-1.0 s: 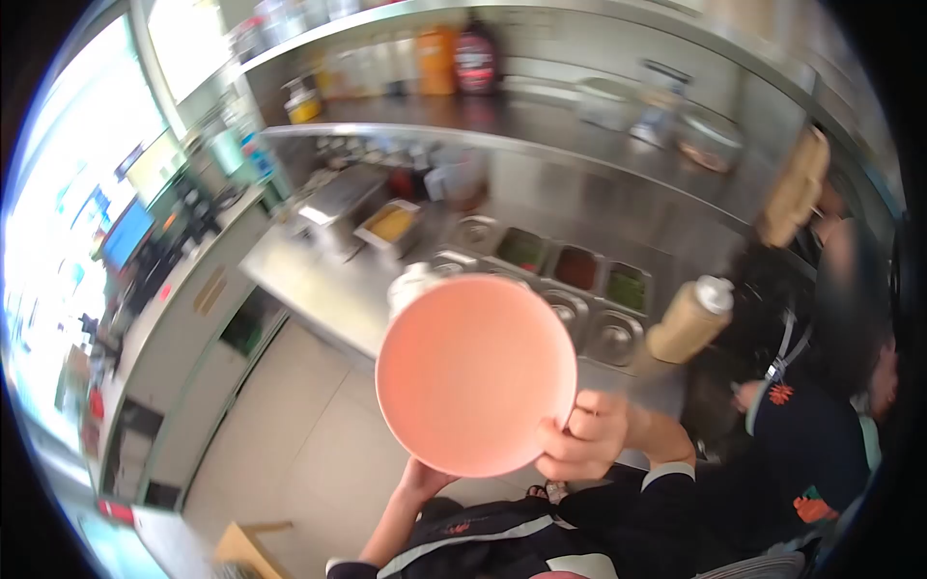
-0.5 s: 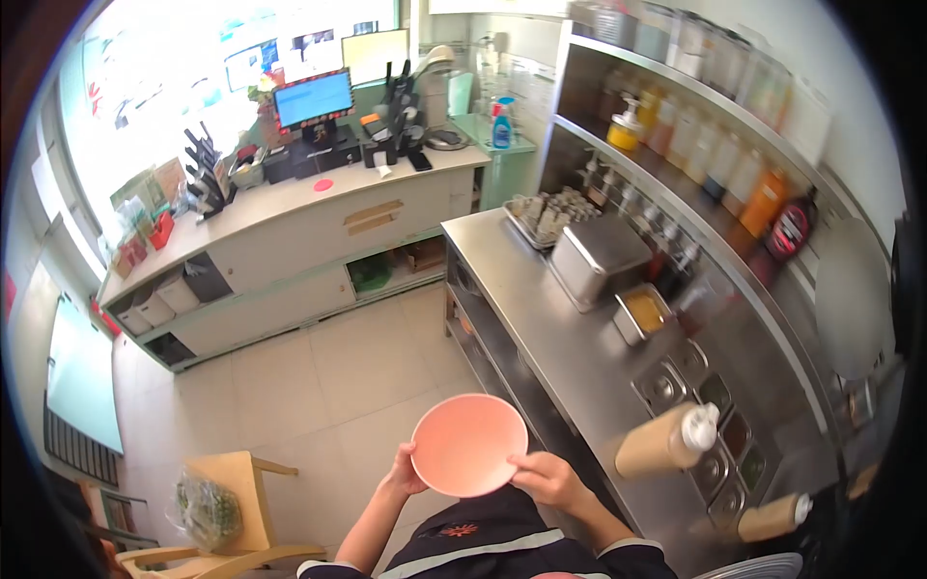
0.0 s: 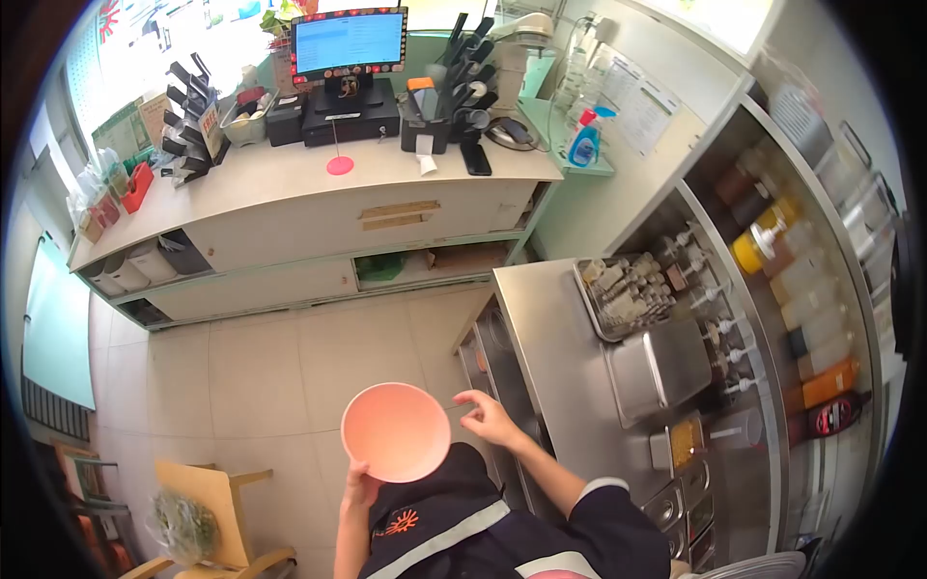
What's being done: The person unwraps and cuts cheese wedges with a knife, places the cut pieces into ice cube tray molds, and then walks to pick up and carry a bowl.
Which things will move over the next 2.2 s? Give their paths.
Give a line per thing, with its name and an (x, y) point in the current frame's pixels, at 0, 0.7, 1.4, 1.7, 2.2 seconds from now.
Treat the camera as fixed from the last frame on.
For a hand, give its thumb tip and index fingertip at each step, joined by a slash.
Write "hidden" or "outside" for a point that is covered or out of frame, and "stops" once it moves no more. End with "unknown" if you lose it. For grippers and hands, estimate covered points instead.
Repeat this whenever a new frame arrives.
pink bowl: (395, 431) (200, 304) (119, 486) (111, 485) hidden
left hand: (365, 462)/(375, 435) (183, 308)/(192, 301) (117, 494)/(127, 488) (110, 498)/(113, 492) unknown
right hand: (468, 421)/(461, 403) (298, 362)/(304, 360) (91, 331)/(93, 330) (49, 388)/(51, 391) unknown

